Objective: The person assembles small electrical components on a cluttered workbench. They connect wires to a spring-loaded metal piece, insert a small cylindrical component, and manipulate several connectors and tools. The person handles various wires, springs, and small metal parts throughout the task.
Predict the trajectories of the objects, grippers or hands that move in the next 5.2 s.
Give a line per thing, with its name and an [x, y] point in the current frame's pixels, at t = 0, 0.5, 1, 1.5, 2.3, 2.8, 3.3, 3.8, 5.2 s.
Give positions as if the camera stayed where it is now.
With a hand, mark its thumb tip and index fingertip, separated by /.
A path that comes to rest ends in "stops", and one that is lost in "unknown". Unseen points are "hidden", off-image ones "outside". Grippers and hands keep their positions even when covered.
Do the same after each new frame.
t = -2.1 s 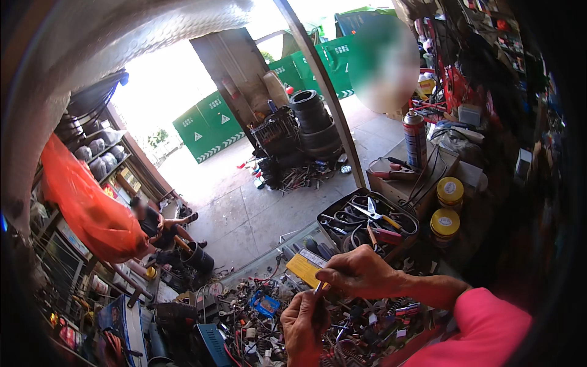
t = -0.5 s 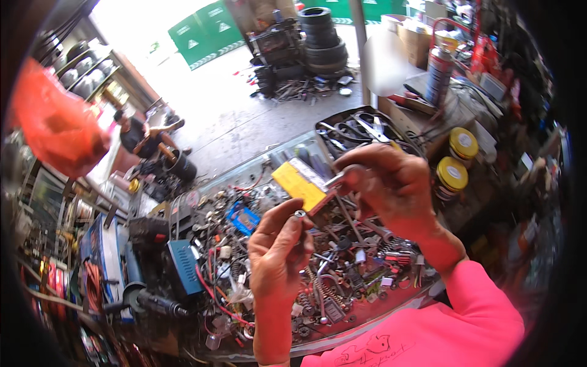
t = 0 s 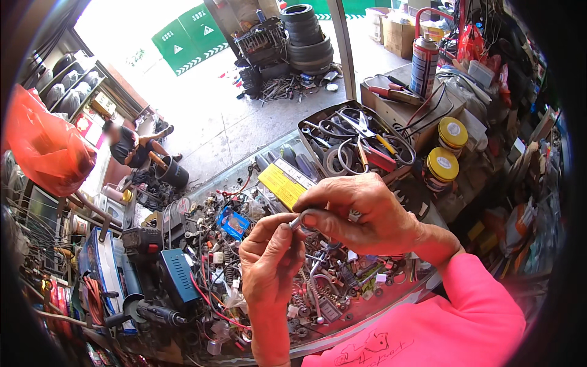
small silver cylindrical metal pin: [297, 222] [300, 228] [297, 220] [321, 206] [323, 206] [321, 215] [311, 219] [310, 218] [315, 216]
left hand: [282, 226]/[290, 213] [293, 233]/[292, 221] [288, 233]/[285, 223] [305, 220]/[307, 211] [318, 225]/[309, 211] [305, 225]/[309, 220] [297, 223]/[310, 215] [274, 213]/[314, 214] [294, 219]/[299, 206]
right hand: [312, 222]/[304, 204] [309, 220]/[318, 214] [303, 219]/[311, 210] [326, 190]/[336, 191] [335, 183]/[355, 197] [320, 198]/[341, 210] [315, 200]/[336, 206] stops

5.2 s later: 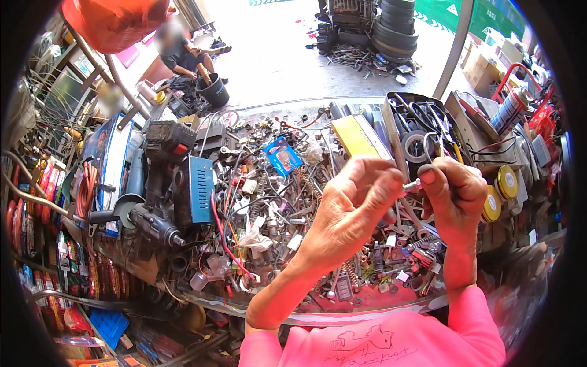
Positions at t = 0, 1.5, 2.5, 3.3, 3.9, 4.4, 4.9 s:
small silver cylindrical metal pin: [411, 186] [413, 180] [410, 190] [415, 188] [411, 193] [447, 206] hidden
left hand: [401, 178]/[392, 169] [403, 181]/[405, 182] [406, 189]/[405, 189] [407, 189]/[406, 188] [404, 192]/[403, 184] [430, 204]/[431, 202] [413, 216]/[414, 211]
right hand: [421, 170]/[424, 186] [423, 164]/[425, 182] [413, 182]/[421, 189] [418, 181]/[424, 186] [418, 185]/[426, 197] [457, 205]/[445, 208] [454, 204]/[442, 192]

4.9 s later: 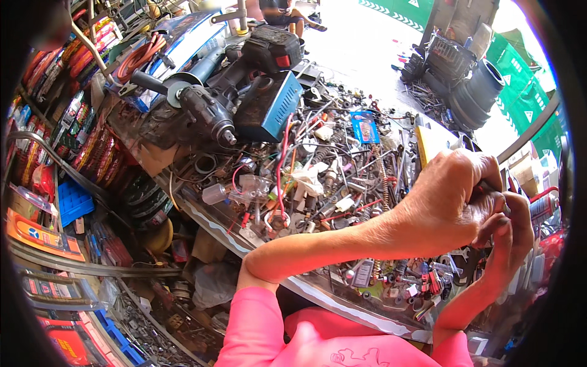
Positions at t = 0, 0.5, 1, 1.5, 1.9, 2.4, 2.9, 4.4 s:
small silver cylindrical metal pin: hidden hidden hidden [326, 202] [329, 209] [333, 218] [390, 209] hidden
blue and black vented metal box: [270, 107] [270, 107] [270, 107] [270, 107] [270, 107] [270, 107] [270, 107] [339, 88]
left hand: [493, 204]/[493, 202] [517, 221]/[501, 210] [373, 231]/[379, 209] [313, 203]/[314, 188] [315, 221]/[318, 207] [325, 205]/[331, 190] [262, 91]/[256, 82] [247, 75]/[242, 32]
right hand: [509, 218]/[497, 213] [491, 250]/[479, 229] [436, 233]/[417, 236] [346, 196]/[334, 214] [336, 205]/[325, 232] [348, 215]/[340, 238] [400, 209]/[408, 227] [373, 83]/[353, 77]

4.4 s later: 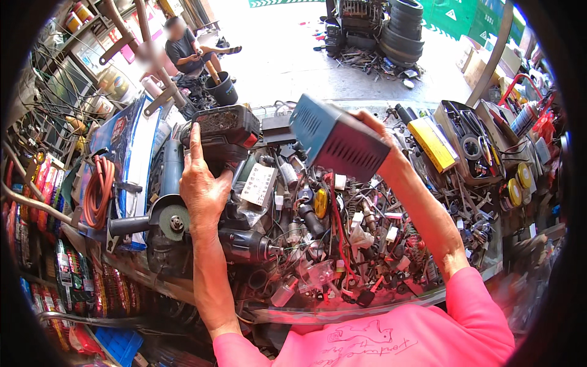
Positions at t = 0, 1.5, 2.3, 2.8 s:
blue and black vented metal box: [338, 139] [170, 183] [179, 173] [185, 161]
left hand: [228, 167]/[196, 123] [230, 164]/[202, 132] [214, 156]/[205, 149] [217, 152]/[208, 152]
right hand: [359, 112]/[335, 114] [150, 161]/[169, 149] [172, 151]/[190, 138] [304, 153]/[301, 142]

